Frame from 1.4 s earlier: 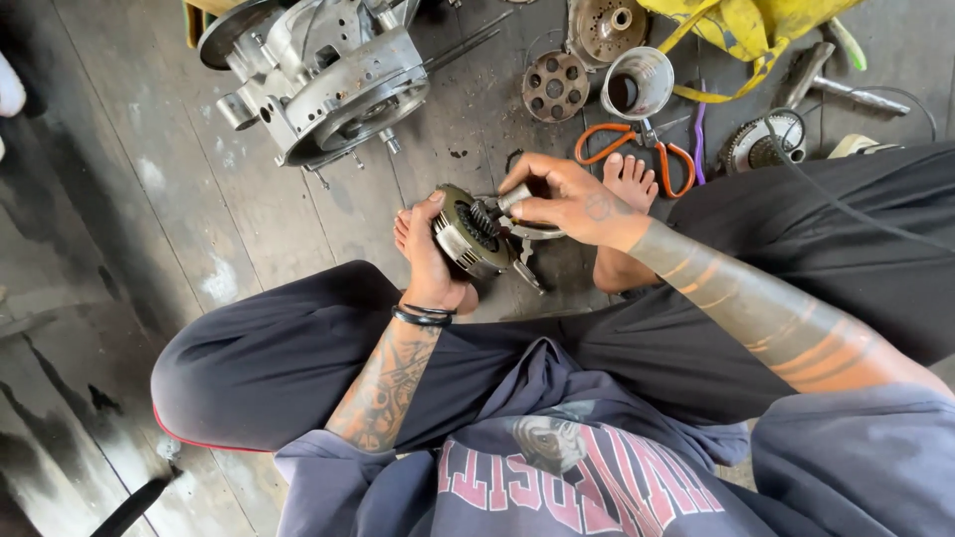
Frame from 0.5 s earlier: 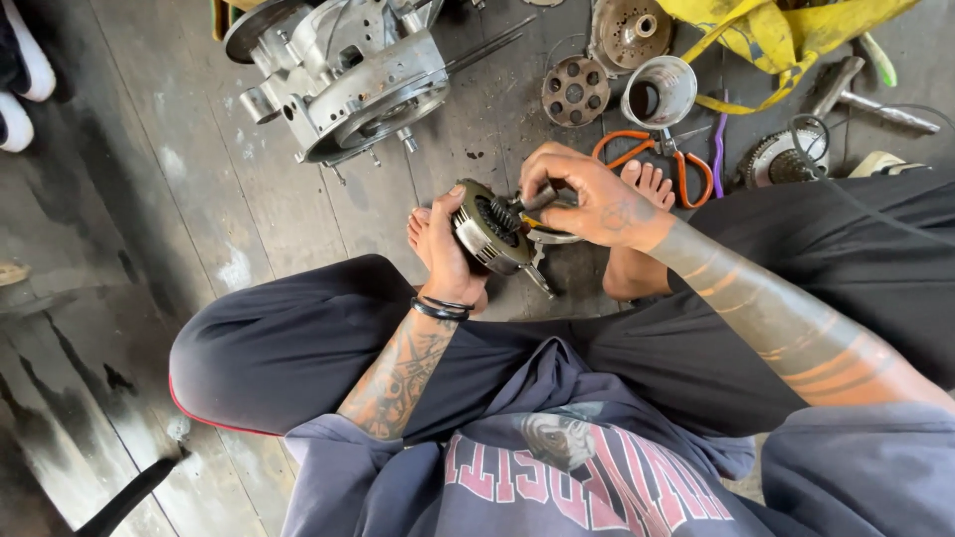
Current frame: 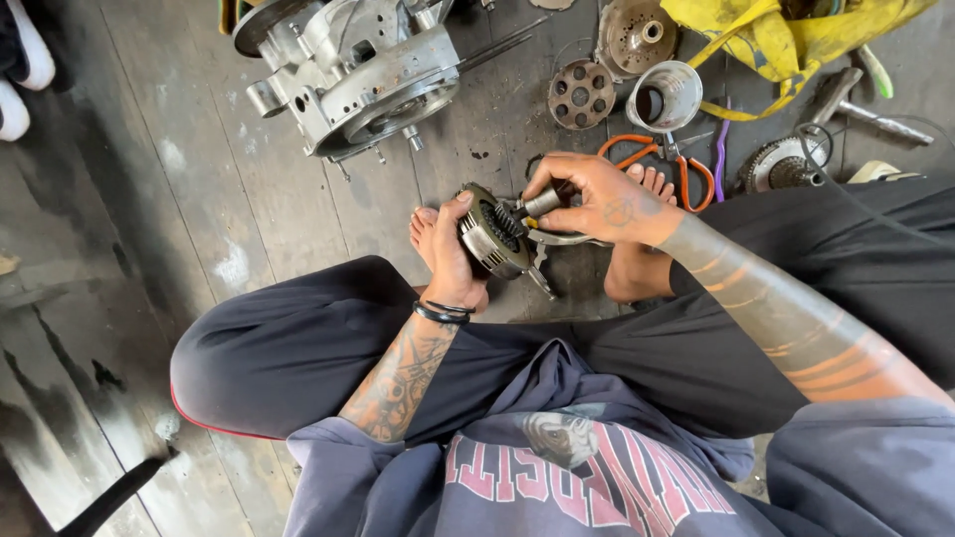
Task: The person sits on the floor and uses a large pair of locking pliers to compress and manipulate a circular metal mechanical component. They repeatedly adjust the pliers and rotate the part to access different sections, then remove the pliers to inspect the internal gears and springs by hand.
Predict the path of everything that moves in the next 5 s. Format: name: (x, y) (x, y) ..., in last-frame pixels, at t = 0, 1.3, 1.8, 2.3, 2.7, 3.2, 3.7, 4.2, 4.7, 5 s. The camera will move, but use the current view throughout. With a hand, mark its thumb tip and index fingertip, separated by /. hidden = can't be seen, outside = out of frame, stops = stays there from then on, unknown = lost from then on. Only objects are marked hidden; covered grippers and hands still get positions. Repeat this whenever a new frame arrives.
left hand: (458, 197)/(446, 206) (461, 199)/(432, 194) (453, 206)/(449, 214) (456, 200)/(457, 207) (469, 190)/(475, 203) (472, 197)/(471, 215) (474, 196)/(457, 209) (475, 195)/(454, 198) (475, 200)/(456, 200) (467, 194)/(436, 198)
right hand: (544, 221)/(531, 201) (545, 186)/(542, 203) (540, 192)/(547, 213) (546, 198)/(551, 219) (559, 208)/(538, 193) (540, 200)/(546, 214) (544, 194)/(551, 212) (540, 191)/(551, 197) (552, 180)/(559, 200) (551, 227)/(543, 203)

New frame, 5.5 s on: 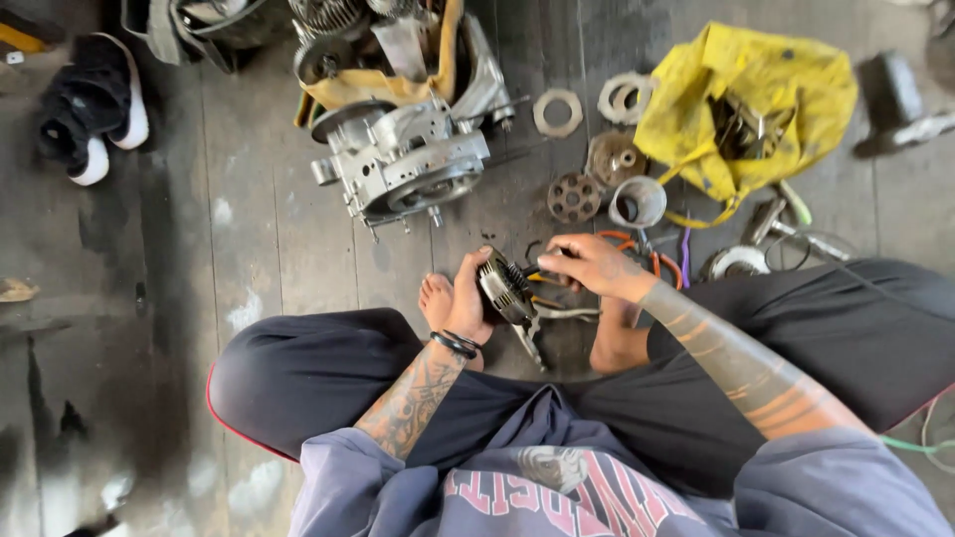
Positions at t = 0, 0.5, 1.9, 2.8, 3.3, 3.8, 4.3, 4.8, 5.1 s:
round metal clutch assembly: (506, 286) (501, 293) (509, 280) (492, 298) (490, 303) (492, 303) (498, 304) stops
cylindrical steel clutch compressor tool: (551, 265) (532, 268) (557, 251) (526, 273) (524, 271) (529, 271) (533, 273) stops
left hand: (488, 245)/(481, 262) (481, 251)/(493, 271) (487, 228)/(506, 243) (460, 271)/(489, 254) (459, 278)/(483, 266) (466, 273)/(485, 264) (472, 273)/(488, 268) stops
right hand: (544, 263)/(550, 269) (545, 258)/(546, 277) outside (552, 269)/(534, 249) (544, 278)/(514, 231) (549, 279)/(527, 236) (543, 284)/(526, 264) (541, 276)/(535, 269) (546, 265)/(537, 255)

